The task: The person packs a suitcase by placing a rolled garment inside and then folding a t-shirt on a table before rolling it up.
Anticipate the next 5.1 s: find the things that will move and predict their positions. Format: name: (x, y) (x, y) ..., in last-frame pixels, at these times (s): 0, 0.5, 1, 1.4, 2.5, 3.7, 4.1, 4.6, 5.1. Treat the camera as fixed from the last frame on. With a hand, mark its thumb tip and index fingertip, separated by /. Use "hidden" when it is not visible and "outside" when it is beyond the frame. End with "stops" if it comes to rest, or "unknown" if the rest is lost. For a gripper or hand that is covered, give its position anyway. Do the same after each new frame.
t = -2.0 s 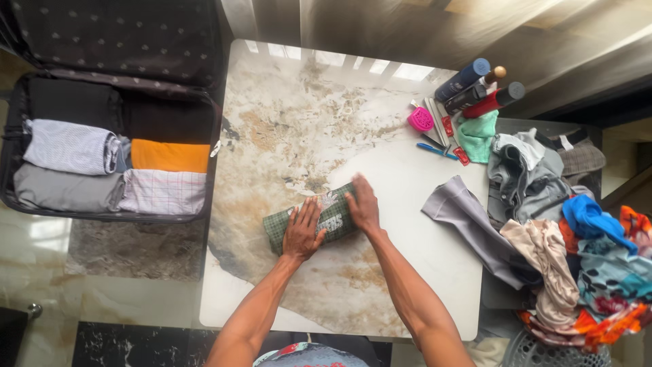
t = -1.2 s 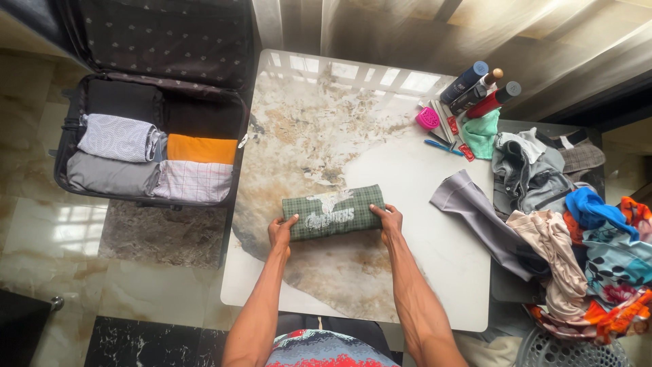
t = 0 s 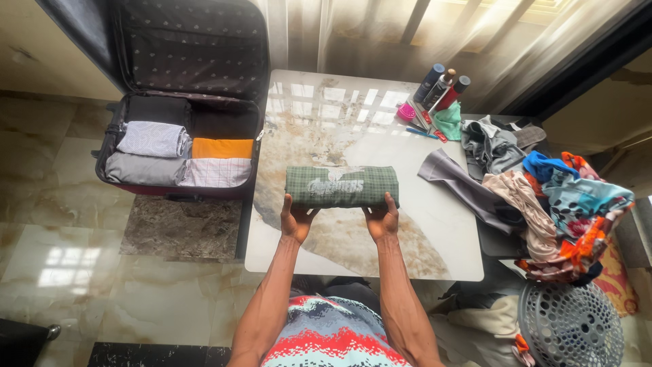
green plaid rolled garment: (341, 188) (358, 227) (346, 250) (286, 253) (203, 209) (201, 173) (214, 152) (221, 145) (218, 142)
left hand: (287, 196)/(302, 185) (305, 239)/(313, 221) (302, 264)/(301, 246) (243, 263)/(246, 249) (162, 222)/(173, 216) (175, 184)/(179, 184) (188, 165)/(191, 165) (198, 161)/(202, 162) (197, 163)/(200, 166)
right hand: (387, 195)/(380, 187) (405, 232)/(395, 220) (388, 252)/(381, 242) (332, 255)/(328, 245) (252, 211)/(250, 204) (242, 187)/(252, 184) (245, 169)/(257, 168) (246, 161)/(257, 161) (238, 158)/(243, 157)

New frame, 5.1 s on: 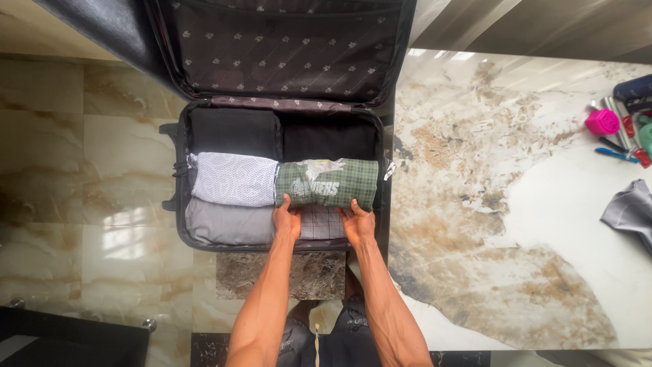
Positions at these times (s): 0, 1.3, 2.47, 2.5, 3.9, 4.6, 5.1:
green plaid rolled garment: (327, 183) (327, 189) (328, 177) (329, 176) (324, 156) stops
left hand: (286, 196)/(286, 193) (300, 196)/(303, 203) (320, 210)/(307, 186) (320, 217)/(308, 192) outside outside outside
right hand: (354, 201)/(355, 193) (353, 202)/(356, 202) (343, 201)/(355, 180) (342, 205)/(353, 184) outside/(408, 364) outside outside

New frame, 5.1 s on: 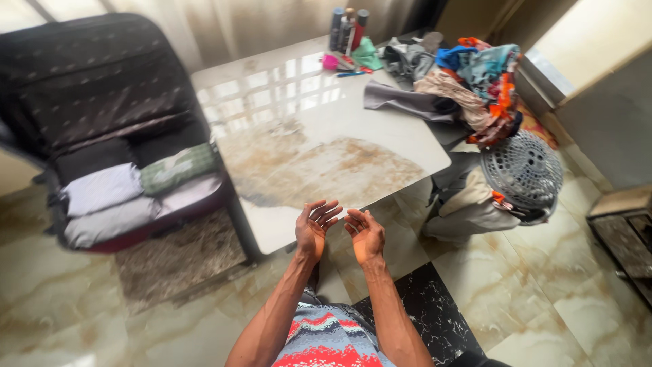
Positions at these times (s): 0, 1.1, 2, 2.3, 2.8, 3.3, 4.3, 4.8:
beige printed t-shirt: (456, 99) (456, 99) (456, 99) (456, 99) (456, 99) (460, 89) (416, 109) (383, 112)
left hand: (305, 204)/(324, 201) (433, 124)/(437, 127) (456, 100)/(462, 104) (458, 94)/(463, 98) (456, 91)/(461, 95) (460, 76)/(459, 80) (406, 110)/(407, 114) (390, 94)/(391, 92)
right hand: (369, 212)/(355, 210) (471, 131)/(459, 129) (485, 116)/(476, 114) (484, 104)/(477, 105) (474, 94)/(475, 97) (475, 84)/(475, 84) (448, 93)/(444, 83) (414, 91)/(418, 77)

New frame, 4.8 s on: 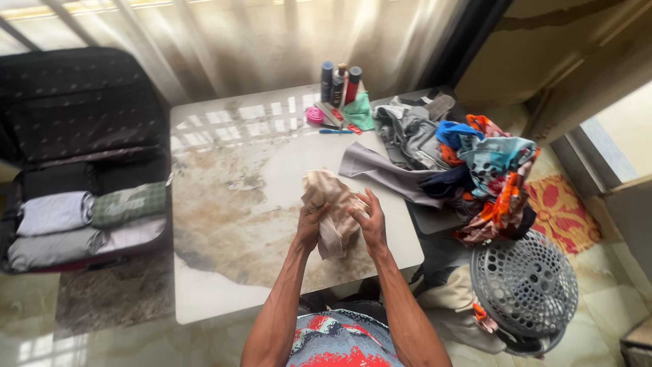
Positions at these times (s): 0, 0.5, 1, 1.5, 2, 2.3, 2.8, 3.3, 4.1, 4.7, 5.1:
beige printed t-shirt: (332, 211) (322, 216) (339, 223) (328, 224) (300, 225) (271, 221) (252, 217) (255, 204) (254, 192) (255, 208) (256, 212)
left hand: (328, 205)/(333, 200) (313, 207)/(308, 185) (330, 227)/(333, 216) (295, 222)/(290, 209) (239, 216)/(233, 215) (190, 208)/(189, 212) (157, 196)/(151, 209) (149, 185)/(149, 172) (130, 186)/(153, 179) (169, 169)/(170, 164) (188, 174)/(191, 170)
right hand: (353, 210)/(366, 192) (335, 200)/(335, 196) (364, 195)/(364, 190) (371, 188)/(371, 186) (354, 188)/(355, 191) (328, 188)/(326, 184) (312, 187)/(304, 182) (308, 171)/(308, 166) (323, 154)/(313, 147) (303, 152)/(298, 150) (292, 158)/(292, 161)

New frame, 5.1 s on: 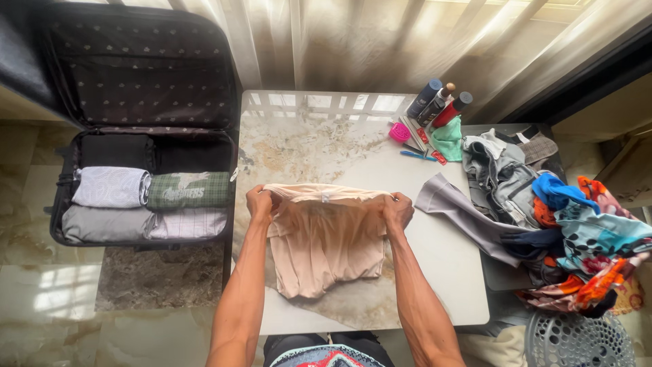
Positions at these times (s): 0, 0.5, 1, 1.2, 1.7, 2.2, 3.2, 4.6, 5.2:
beige printed t-shirt: (326, 236) (326, 210) (325, 208) (325, 203) (323, 203) (323, 197) (323, 185) (323, 204) (325, 210)
left hand: (270, 192)/(273, 187) (296, 174)/(283, 161) (299, 201)/(290, 178) (296, 189)/(289, 171) (287, 147)/(283, 142) (285, 136)/(286, 135) (285, 227)/(285, 225) (273, 277)/(270, 276) (251, 284)/(251, 289)
right hand: (389, 197)/(387, 199) (360, 175)/(370, 166) (342, 202)/(350, 184) (346, 193)/(351, 174) (349, 149)/(356, 139) (349, 141)/(351, 135) (359, 225)/(363, 220) (378, 264)/(380, 259) (387, 279)/(389, 276)

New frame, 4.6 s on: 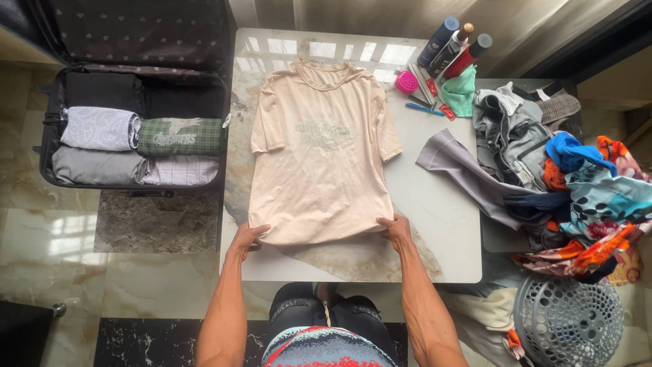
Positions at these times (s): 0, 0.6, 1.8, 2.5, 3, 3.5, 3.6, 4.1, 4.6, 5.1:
beige printed t-shirt: (322, 155) (324, 161) (320, 168) (314, 155) (305, 150) (308, 156) (309, 159) (302, 154) (297, 152) (296, 152)
left hand: (268, 227)/(266, 226) (246, 232)/(246, 237) (283, 193)/(276, 188) (256, 154)/(270, 151) (236, 123)/(261, 115) (255, 137)/(261, 138) (257, 139)/(261, 138) (245, 134)/(250, 131) (247, 131)/(250, 129) (249, 130)/(253, 131)
right hand: (377, 220)/(380, 215) (384, 234)/(387, 233) (378, 194)/(382, 187) (268, 140)/(275, 141) (291, 110)/(291, 109) (291, 108)/(293, 105) (277, 98)/(278, 94) (284, 90)/(285, 92) (268, 70)/(272, 72) (274, 69)/(281, 78)

